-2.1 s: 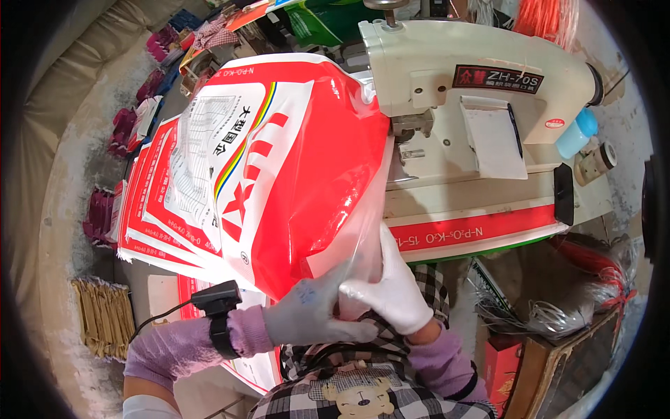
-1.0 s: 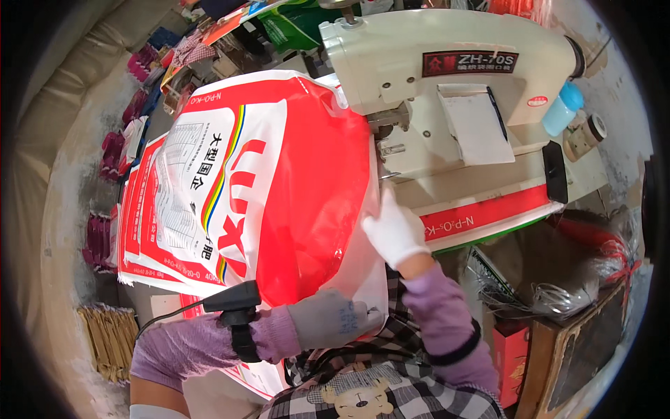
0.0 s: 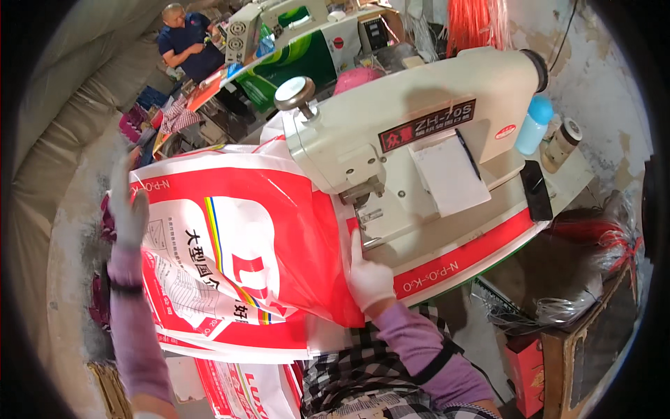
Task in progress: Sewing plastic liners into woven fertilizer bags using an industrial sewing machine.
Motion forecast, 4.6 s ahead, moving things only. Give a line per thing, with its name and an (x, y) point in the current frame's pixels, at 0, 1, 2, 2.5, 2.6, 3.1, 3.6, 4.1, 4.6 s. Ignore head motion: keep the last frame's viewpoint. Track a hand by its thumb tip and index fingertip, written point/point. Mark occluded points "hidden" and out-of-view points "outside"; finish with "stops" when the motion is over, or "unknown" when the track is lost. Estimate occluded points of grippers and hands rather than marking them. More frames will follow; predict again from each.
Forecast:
red and white woven fertilizer bag with liner: (241, 246) (206, 274) (208, 323) (211, 326) (211, 315) (227, 229) (192, 318) outside (255, 396)
left hand: (140, 204)/(139, 170) (410, 380)/(436, 349) (336, 223)/(336, 216) (354, 394)/(363, 382) (268, 410)/(252, 399) (175, 331)/(170, 312) (236, 408)/(255, 394) outside outside
right hand: (353, 268)/(356, 241) (332, 394)/(328, 384) (358, 392)/(361, 387) (381, 370)/(383, 367) (384, 347)/(386, 347) (295, 299)/(302, 298) (240, 386)/(227, 379) (255, 386)/(232, 377) (305, 346)/(292, 343)

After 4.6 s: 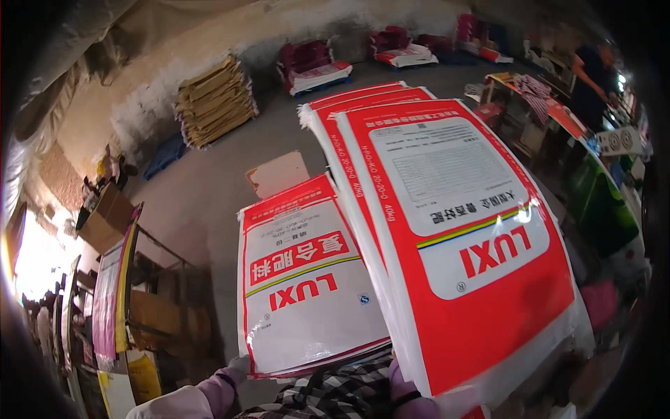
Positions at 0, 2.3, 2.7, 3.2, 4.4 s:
red and white woven fertilizer bag with liner: (304, 278) (384, 391) stops
red and white woven fertilizer bag with liner: (461, 230) (485, 227) (451, 245) (456, 257) (458, 352)
left hand: (252, 374)/(248, 362) (445, 365)/(446, 358) (311, 344)/(318, 339) (324, 325)/(313, 314) (544, 358)/(547, 361)
right hand: (397, 352)/(400, 339) (427, 343)/(431, 340) (508, 351)/(512, 348) (517, 374)/(523, 369) outside

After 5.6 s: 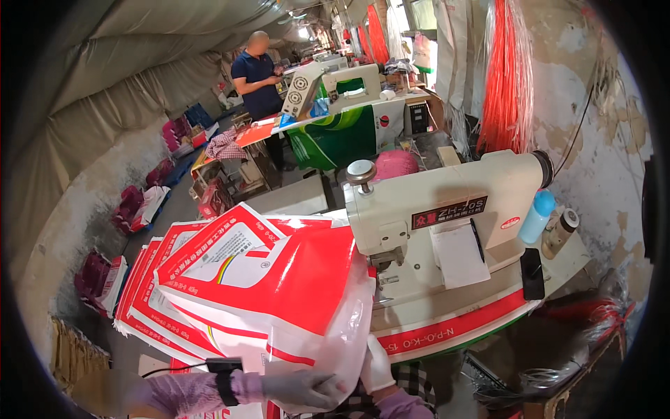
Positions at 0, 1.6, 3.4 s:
red and white woven fertilizer bag with liner: (272, 293) (300, 273) (256, 291)
left hand: (336, 398)/(337, 396) (353, 385)/(340, 372) (294, 388)/(304, 369)
right hand: (368, 338)/(355, 329) (368, 309)/(372, 305) (346, 395)/(341, 388)

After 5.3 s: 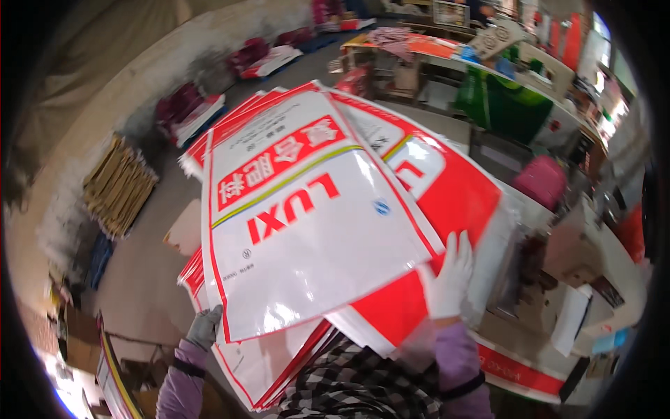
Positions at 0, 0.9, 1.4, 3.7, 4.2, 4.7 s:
red and white woven fertilizer bag with liner: (298, 209) (254, 307) (262, 323) stops
red and white woven fertilizer bag with liner: (429, 204) (429, 204) (371, 201) (369, 204) (370, 246) (363, 233)
left hand: (218, 306)/(226, 306) (240, 386)/(238, 389) (418, 326)/(417, 311) (406, 311)/(397, 308) (236, 356)/(253, 343) (236, 347)/(238, 338)
right hand: (432, 265)/(453, 240) (373, 335)/(371, 334) (374, 382)/(371, 375) (385, 313)/(382, 304) (480, 292)/(512, 285) (489, 287)/(492, 281)

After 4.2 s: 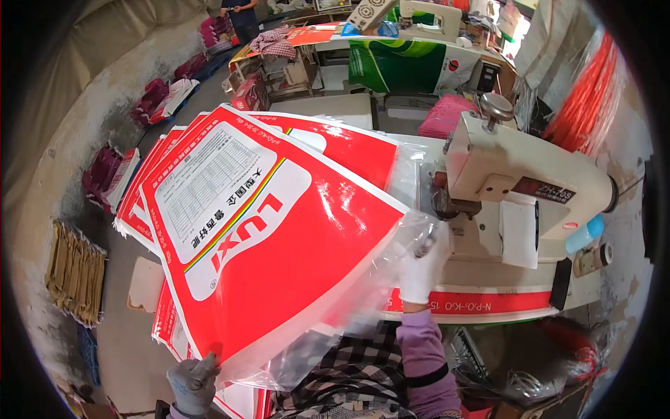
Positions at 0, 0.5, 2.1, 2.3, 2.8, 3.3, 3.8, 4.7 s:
red and white woven fertilizer bag with liner: (267, 236) (260, 230) (350, 172) (324, 203) (329, 222) (335, 197) (321, 182) (313, 215)
left hand: (207, 371)/(211, 354) (206, 366)/(201, 355) (353, 206)/(348, 206) (332, 364)/(318, 351) (377, 364)/(388, 357) (375, 284)/(377, 282) (395, 330)/(399, 322) (396, 386)/(394, 371)
right hand: (401, 241)/(432, 222) (410, 233)/(412, 227) (425, 274)/(430, 256) (374, 282)/(399, 266) (415, 325)/(428, 299) (418, 321)/(430, 294) (410, 269)/(416, 250) (392, 354)/(391, 332)

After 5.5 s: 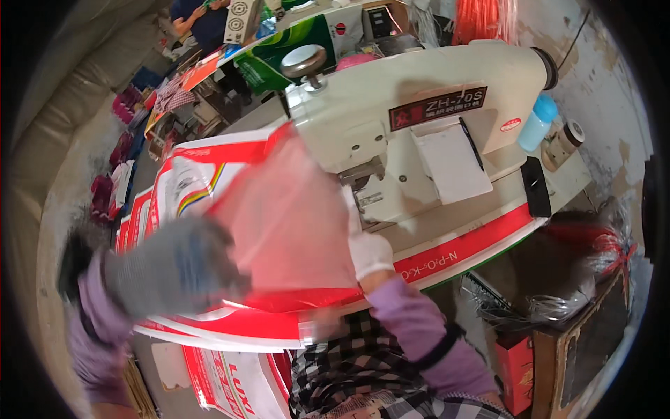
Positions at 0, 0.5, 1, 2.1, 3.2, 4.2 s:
red and white woven fertilizer bag with liner: (251, 215) (222, 217) (195, 230) (220, 202) (240, 389) (205, 382)
red and white woven fertilizer bag with liner: (236, 327) (236, 327) (236, 327) (236, 327) (236, 327) (179, 268)
left hand: (240, 302)/(251, 300) (95, 199)/(93, 187) unknown
right hand: (355, 248)/(359, 218) (351, 257)/(359, 245) (336, 321)/(331, 308) (311, 276)/(312, 274) (309, 336)/(288, 333) (298, 294)/(309, 293)

